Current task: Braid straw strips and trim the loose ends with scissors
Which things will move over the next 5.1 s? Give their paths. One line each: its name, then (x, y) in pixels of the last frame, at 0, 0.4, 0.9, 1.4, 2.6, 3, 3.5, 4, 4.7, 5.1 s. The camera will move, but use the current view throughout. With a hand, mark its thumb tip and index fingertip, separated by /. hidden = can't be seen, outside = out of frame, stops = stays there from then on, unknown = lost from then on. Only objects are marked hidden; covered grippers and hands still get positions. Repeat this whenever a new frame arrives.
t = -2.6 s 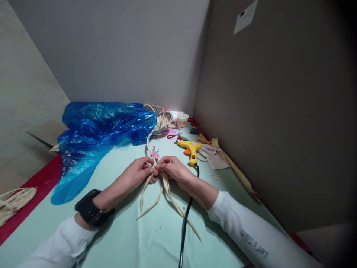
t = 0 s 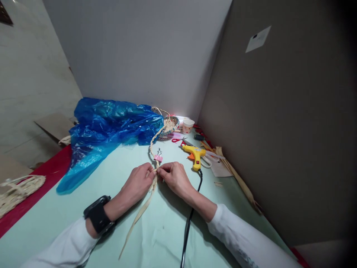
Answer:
left hand: (159, 172)/(157, 170) (163, 180)/(159, 182) (159, 168)/(156, 171) (164, 172)/(164, 173) (162, 171)/(160, 168) (161, 171)/(161, 169) (161, 171)/(161, 170) (163, 175)/(161, 170) (168, 189)/(164, 185) (169, 191)/(166, 186)
right hand: (159, 171)/(157, 179) (158, 171)/(158, 181) (159, 173)/(157, 179) (158, 172)/(158, 177) (166, 177)/(162, 181) (159, 192)/(153, 183) (160, 167)/(159, 176) (159, 171)/(164, 180) (157, 174)/(162, 180) (155, 173)/(163, 179)

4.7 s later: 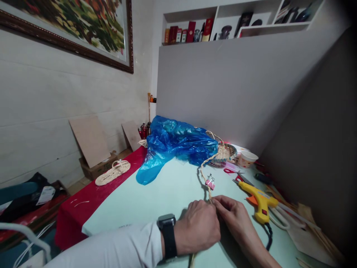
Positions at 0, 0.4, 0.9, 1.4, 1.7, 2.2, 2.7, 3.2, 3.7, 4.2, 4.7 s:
left hand: (218, 224)/(212, 217) (219, 227)/(215, 218) (218, 207)/(213, 203) (216, 204)/(212, 200) (214, 202)/(211, 198) (212, 202)/(210, 202) (212, 205)/(209, 205) (213, 207)/(206, 205) (212, 227)/(208, 220) (211, 200)/(206, 202) (211, 205)/(207, 203)
right hand: (210, 200)/(212, 210) (210, 199)/(214, 209) (210, 199)/(215, 209) (213, 203)/(211, 211) (217, 205)/(214, 211) (206, 219)/(200, 217) (212, 200)/(209, 210) (213, 207)/(218, 220) (214, 204)/(218, 219) (212, 204)/(204, 208) (217, 211)/(211, 216)

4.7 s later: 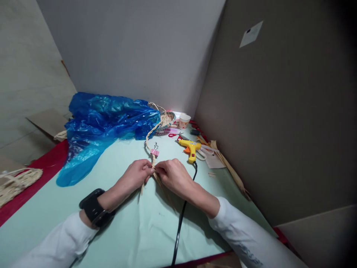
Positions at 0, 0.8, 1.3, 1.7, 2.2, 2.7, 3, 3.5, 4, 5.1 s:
left hand: (158, 169)/(156, 169) (155, 168)/(153, 174) (156, 165)/(155, 171) (157, 172)/(153, 172) (155, 168)/(147, 177) (154, 174)/(154, 182) (158, 181)/(158, 189) (159, 167)/(157, 175) (157, 170)/(156, 170) (155, 167)/(154, 167)
right hand: (161, 171)/(157, 178) (154, 185)/(148, 183) (155, 166)/(154, 172) (154, 168)/(155, 179) (156, 170)/(155, 177) (158, 172)/(159, 183) (154, 171)/(156, 179) (157, 169)/(151, 175) (157, 176)/(157, 180) (162, 152)/(160, 154)

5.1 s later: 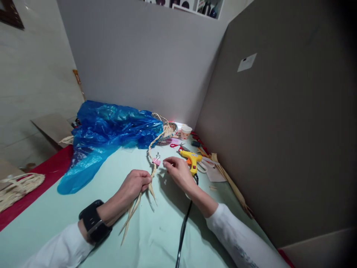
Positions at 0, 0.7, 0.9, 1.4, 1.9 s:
braided straw rope: (153, 170) (148, 165) (148, 165) (148, 158) (153, 142)
left hand: (156, 177)/(154, 177) (146, 169)/(144, 167) (146, 168)/(144, 166) (146, 159)/(144, 156) (150, 142)/(148, 141)
right hand: (163, 162)/(161, 164) (156, 157)/(157, 155) (156, 157)/(157, 155) (159, 152)/(160, 151) (156, 156)/(161, 157)

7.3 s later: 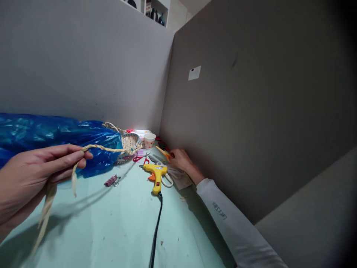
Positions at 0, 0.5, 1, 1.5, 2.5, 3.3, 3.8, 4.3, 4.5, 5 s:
braided straw rope: (99, 147) (98, 147) (98, 147) (102, 152) (74, 187) (75, 191) (79, 190) (77, 194) (79, 194) (74, 190)
large white-handled scissors: (167, 176) (166, 175) (162, 170) (161, 169) (134, 180) (122, 198) (124, 196) (132, 189) (125, 196) (134, 185)
yellow glue gun: (157, 173) (157, 173) (146, 185) (130, 181) stops
left hand: (81, 160)/(83, 151) (83, 159)/(83, 151) (83, 157)/(85, 151) (100, 157)/(99, 160) (71, 189)/(68, 202) (71, 199)/(69, 198) (74, 198)/(74, 202) (68, 200)/(74, 200) (69, 205)/(75, 200) (69, 196)/(70, 204)
right hand: (168, 160)/(170, 156) (165, 173)/(166, 168) (164, 184)/(160, 185) (165, 174)/(166, 169) (138, 200)/(129, 191) (145, 202)/(129, 187) (143, 194)/(132, 182) (152, 193)/(137, 180) (148, 194)/(133, 184) (152, 193)/(137, 183)

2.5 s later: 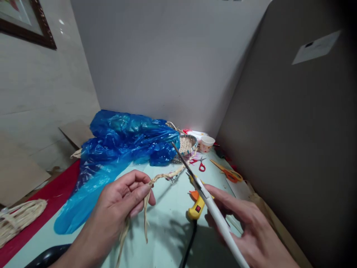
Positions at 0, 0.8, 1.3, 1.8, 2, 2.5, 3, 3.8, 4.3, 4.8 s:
braided straw rope: (157, 178) (158, 182) (159, 182) (158, 184) (159, 185) (157, 181) (159, 192) (158, 187) (160, 182) (164, 183)
large white-handled scissors: (202, 190) (187, 203) (190, 202) (198, 198) (191, 203) (199, 194) (191, 206) (198, 192) (195, 199) (195, 199)
left hand: (157, 180)/(151, 188) (158, 190)/(153, 186) (158, 189)/(155, 190) (154, 189)/(155, 188) (153, 192)/(155, 189) (156, 186)/(153, 191) (164, 207)/(158, 193) (165, 210)/(149, 208) (166, 210)/(152, 204) (161, 195)/(167, 201)
right hand: (206, 215)/(196, 199) (211, 220)/(197, 194) (209, 209)/(200, 191) (221, 214)/(206, 191) (218, 214)/(201, 194) (219, 212)/(205, 193) (210, 209)/(199, 194) (212, 209)/(200, 197) (218, 223)/(201, 195) (217, 214)/(201, 194)

